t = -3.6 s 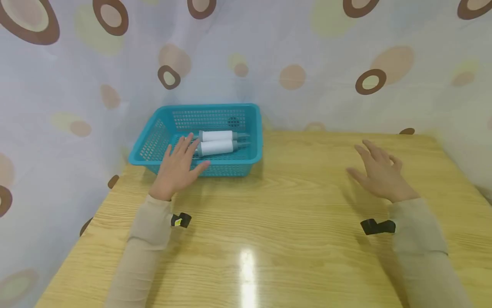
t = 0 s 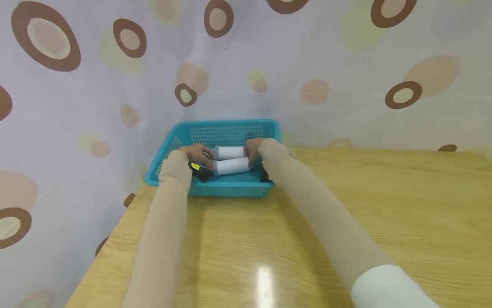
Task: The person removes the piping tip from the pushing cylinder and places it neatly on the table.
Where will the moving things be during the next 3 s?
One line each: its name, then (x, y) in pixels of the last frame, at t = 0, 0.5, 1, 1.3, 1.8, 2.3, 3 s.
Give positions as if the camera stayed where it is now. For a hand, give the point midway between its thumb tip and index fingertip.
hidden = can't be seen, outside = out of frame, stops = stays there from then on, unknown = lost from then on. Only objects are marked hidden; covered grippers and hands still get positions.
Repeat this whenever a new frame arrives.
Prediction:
white piping cylinder: (231, 167) (230, 166) (230, 163) (229, 161) (224, 155) (233, 141) (285, 133)
grey screw ring: hidden hidden hidden hidden (245, 150) (255, 136) (309, 125)
left hand: (223, 164) (224, 164) (222, 160) (221, 159) (219, 155) (227, 143) (273, 136)
right hand: (253, 162) (252, 161) (251, 160) (253, 158) (252, 150) (262, 136) (312, 128)

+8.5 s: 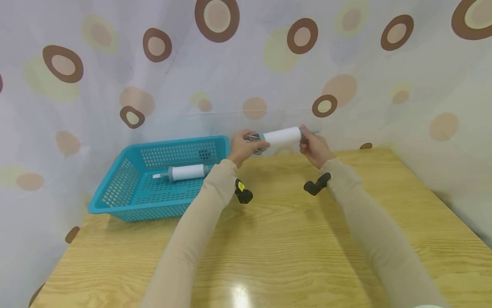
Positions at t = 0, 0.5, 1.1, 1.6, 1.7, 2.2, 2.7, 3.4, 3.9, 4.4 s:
white piping cylinder: (281, 137) (280, 136) (281, 138) (284, 139) (284, 139) (285, 139) (287, 146) (288, 169) (282, 174) (281, 166)
grey screw ring: (302, 134) (302, 130) (302, 132) (306, 134) (306, 134) (308, 134) (313, 134) (313, 135) (304, 136) (295, 138)
left hand: (269, 141) (269, 141) (270, 143) (273, 143) (273, 142) (273, 140) (274, 145) (280, 165) (269, 172) (290, 145)
right hand: (303, 131) (308, 127) (305, 130) (307, 131) (308, 131) (309, 130) (317, 132) (318, 132) (309, 133) (300, 135)

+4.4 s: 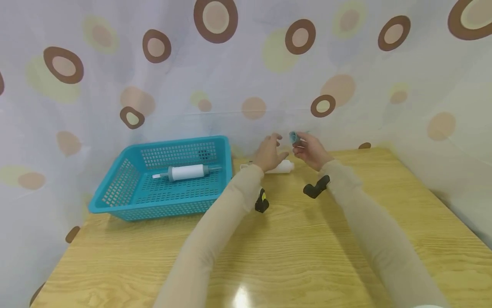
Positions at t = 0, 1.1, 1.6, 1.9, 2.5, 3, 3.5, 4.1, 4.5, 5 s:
grey screw ring: (294, 138) (288, 139) (282, 141) (281, 143) (284, 145) (286, 145) (288, 148) (291, 147) (293, 146) (306, 146)
slender grey piping tip: hidden hidden (291, 143) (290, 143) (284, 145) (279, 146) (283, 150) (286, 151) (287, 151) (296, 150)
right hand: (299, 135) (301, 140) (300, 141) (299, 142) (292, 144) (295, 146) (294, 149) (297, 147) (299, 146) (311, 144)

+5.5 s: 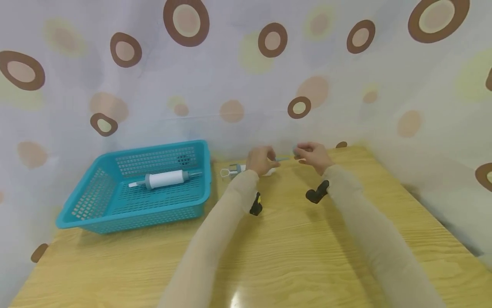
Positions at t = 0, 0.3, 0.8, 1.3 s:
grey screw ring: (297, 154) (300, 163) (303, 169) (301, 168)
slender grey piping tip: (282, 159) (284, 165) (290, 175) (289, 173)
left hand: (282, 161) (286, 166) (289, 175) (289, 169)
right hand: (300, 148) (304, 160) (305, 168) (304, 162)

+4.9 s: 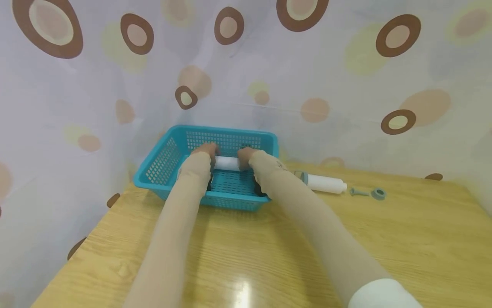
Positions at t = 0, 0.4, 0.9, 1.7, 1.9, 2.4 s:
white piping cylinder with nozzle: (228, 163) (229, 165) (228, 167) (228, 150) (236, 147) (268, 136)
left hand: (224, 160) (224, 163) (220, 165) (221, 151) (228, 146) (256, 136)
right hand: (246, 163) (247, 165) (248, 161) (252, 150) (262, 146) (292, 140)

